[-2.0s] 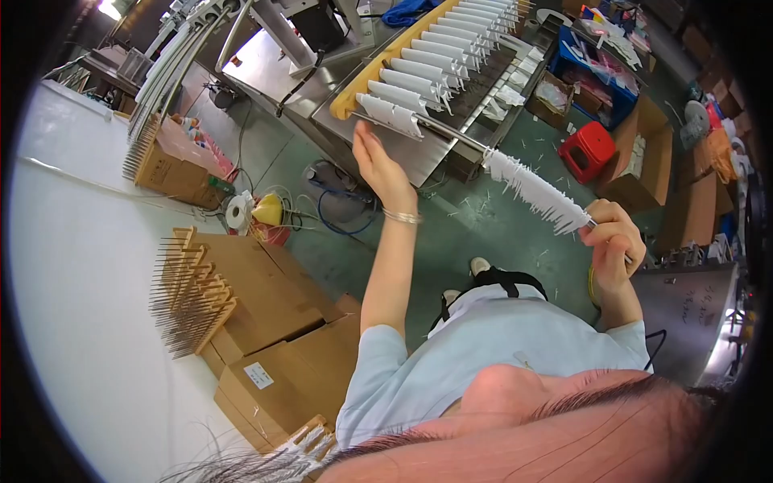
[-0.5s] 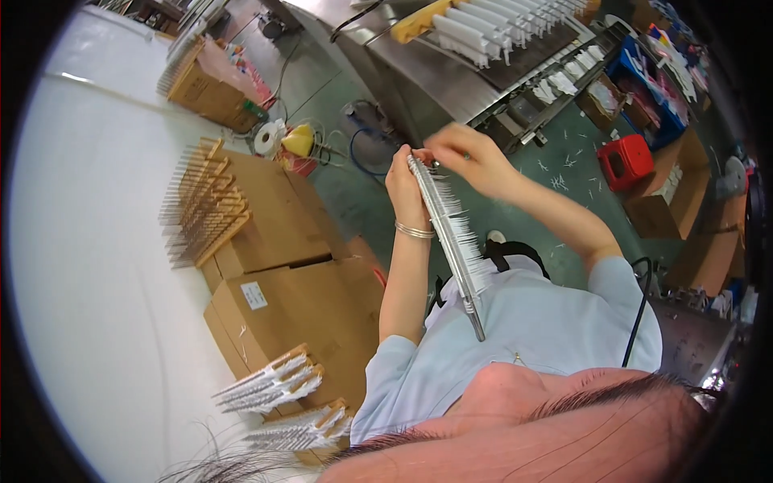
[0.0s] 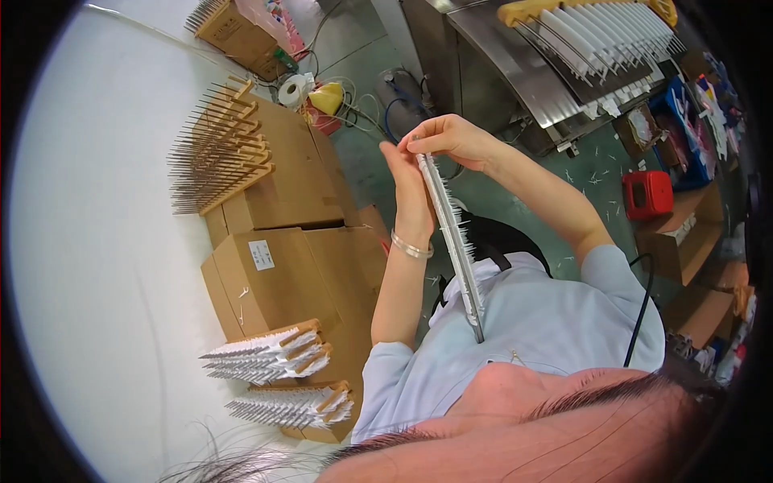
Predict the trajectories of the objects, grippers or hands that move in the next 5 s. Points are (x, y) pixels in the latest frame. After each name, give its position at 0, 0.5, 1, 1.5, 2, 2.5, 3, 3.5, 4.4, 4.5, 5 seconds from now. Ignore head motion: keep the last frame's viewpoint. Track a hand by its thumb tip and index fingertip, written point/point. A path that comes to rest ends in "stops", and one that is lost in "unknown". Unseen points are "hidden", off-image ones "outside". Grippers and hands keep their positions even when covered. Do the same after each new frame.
long metal transfer rod: (454, 248) (413, 134) (378, 51) outside outside outside (216, 4) outside outside outside outside
bunch of white plastic strips: (457, 239) (419, 127) (386, 64) outside outside (330, 4) (247, 35) outside outside outside outside
left hand: (387, 143)/(432, 141) (391, 206)/(391, 197) (314, 96)/(315, 94) outside outside outside outside outside outside outside outside
right hand: (411, 138)/(414, 144) (421, 59)/(421, 65) (448, 10)/(439, 16) outside (423, 3)/(427, 7) (240, 68)/(271, 56) unknown

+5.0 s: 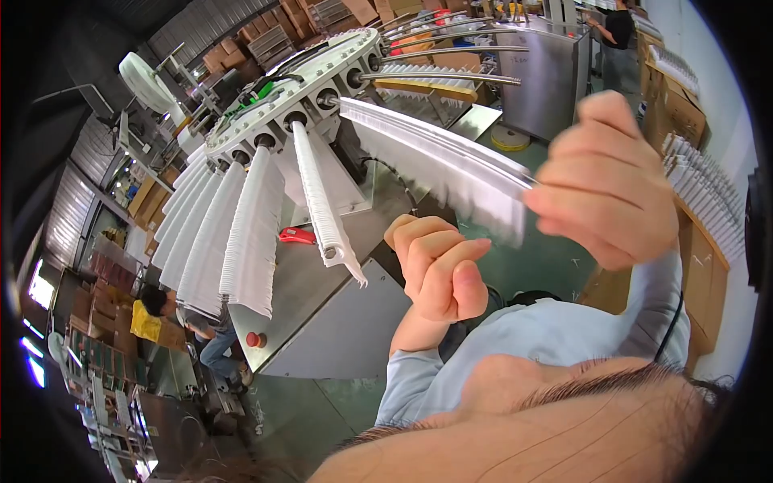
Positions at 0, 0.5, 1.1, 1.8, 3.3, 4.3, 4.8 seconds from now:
long metal transfer rod: (465, 155) (543, 197) (582, 232) (526, 191) (496, 62) (486, 67) (477, 62)
bunch of white plastic strips: (441, 163) (405, 138) stops
bunch of white plastic strips: hidden hidden hidden hidden (460, 113) (495, 69) (478, 91)
left hand: (472, 259)/(480, 242) (458, 196)/(449, 196) (489, 188)/(481, 192) (556, 132)/(542, 116) (467, 117)/(456, 118) (457, 113)/(446, 118) (458, 102)/(451, 105)
right hand: (539, 218)/(547, 190) (601, 319)/(595, 229) (684, 367)/(698, 314) (551, 112)/(542, 123) (513, 33)/(514, 48) (499, 26)/(506, 42) (491, 33)/(496, 51)

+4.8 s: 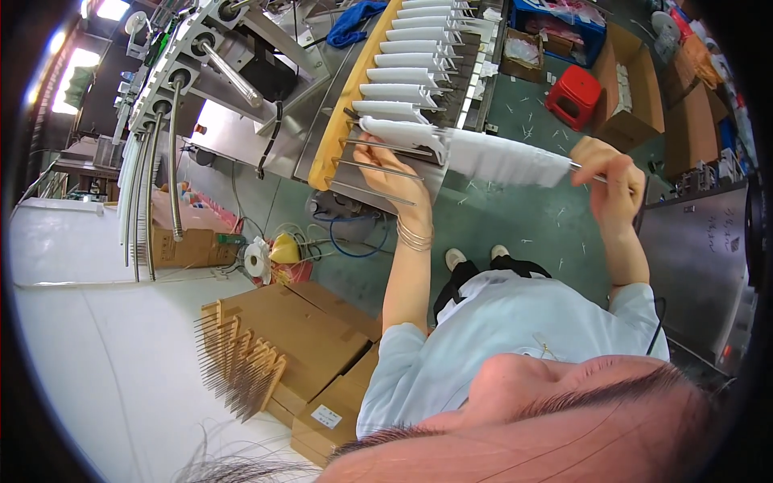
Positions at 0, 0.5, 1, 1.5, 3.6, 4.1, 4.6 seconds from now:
long metal transfer rod: (489, 142) (552, 154) (543, 227) (546, 252) (154, 316) (151, 334) (134, 316)
bunch of white plastic strips: (501, 158) (542, 161) (520, 216) (532, 243) (233, 309) (214, 329) (166, 310)
left hand: (376, 142)/(377, 132) (451, 151)/(461, 142) (533, 120)/(547, 135) (530, 182)/(531, 179) (139, 280)/(124, 246) (135, 270)/(121, 241) (140, 242)/(126, 215)
right hand: (632, 162)/(584, 183) (674, 174)/(636, 193) (546, 316)/(552, 303) (552, 144)/(544, 152) unknown

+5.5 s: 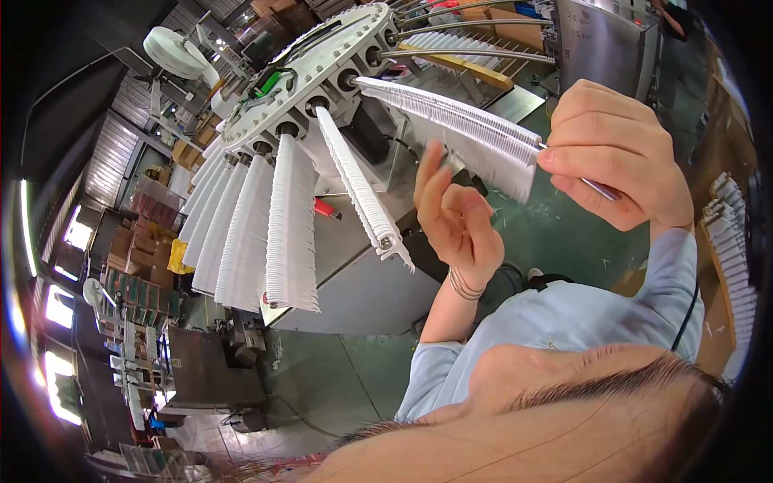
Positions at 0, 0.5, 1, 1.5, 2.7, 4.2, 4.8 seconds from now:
long metal transfer rod: (501, 130) (525, 143) (540, 145) (592, 216) (579, 171) (523, 37) (510, 35)
bunch of white plastic strips: (459, 130) (459, 126) (428, 121) (428, 121) (428, 121) hidden hidden
bunch of white plastic strips: (481, 65) (481, 65) (481, 65) (481, 65) (481, 65) (481, 65) (520, 36)
left hand: (469, 196)/(439, 171) (556, 191)/(547, 152) (544, 191)/(535, 154) (504, 165)/(493, 171) (616, 116)/(599, 90) (483, 90)/(467, 97) (497, 78)/(486, 83)
right hand: (559, 176)/(557, 158) (590, 243)/(586, 167) (560, 223)/(561, 158) (648, 361)/(667, 303) (625, 105)/(606, 110) (547, 14)/(547, 21) (529, 8)/(530, 20)

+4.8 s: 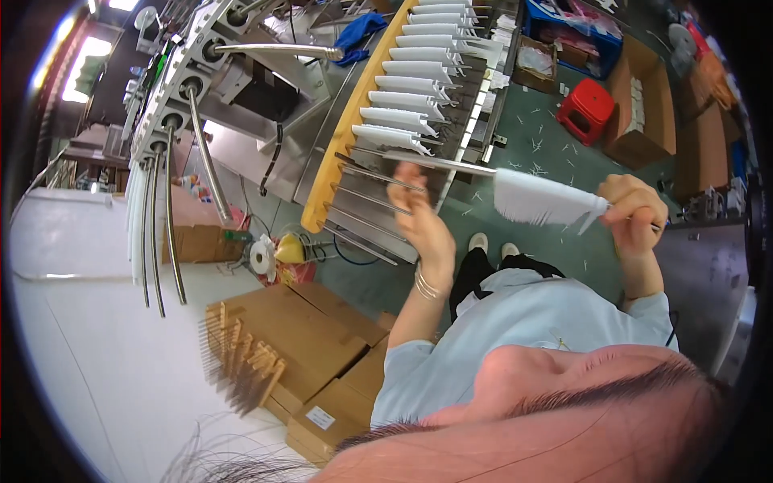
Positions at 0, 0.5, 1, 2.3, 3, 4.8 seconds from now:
long metal transfer rod: (519, 178) (487, 159) (540, 148) (562, 243) (497, 314) (215, 368)
bunch of white plastic strips: (543, 199) (487, 168) (522, 154) (548, 242) (506, 299) (250, 350)
left hand: (416, 181)/(413, 164) (384, 152)/(382, 140) (439, 148)/(431, 134) (544, 151)/(557, 156) (453, 387)/(453, 381) (171, 269)/(157, 270)
right hand: (638, 219)/(608, 221) (585, 187)/(567, 191) (641, 184)/(613, 188) (556, 144)/(547, 149) (545, 204)/(539, 216) unknown

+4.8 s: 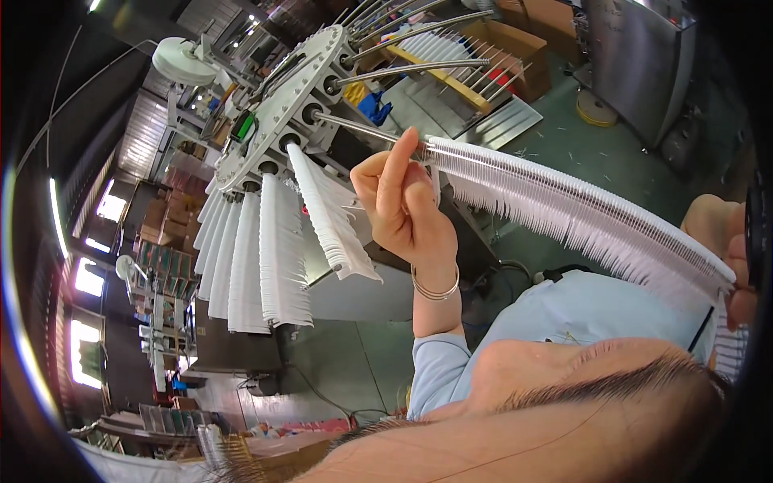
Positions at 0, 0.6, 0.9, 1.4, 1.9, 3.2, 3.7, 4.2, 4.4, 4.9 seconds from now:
long metal transfer rod: (592, 199) (500, 167) (424, 151) (554, 201) (584, 209) (626, 127) (597, 96) (522, 26) (504, 31) (507, 35)
bunch of white plastic strips: (574, 211) (477, 190) (388, 158) (382, 147) (382, 147) hidden hidden hidden hidden hidden
left hand: (410, 177)/(407, 136) (423, 195)/(405, 171) (433, 209)/(422, 186) (476, 184)/(452, 182) (464, 165)/(447, 167) (654, 90)/(628, 70) (580, 48)/(569, 40) (513, 30)/(489, 26) (516, 49)/(489, 46) (454, 111)/(442, 119)

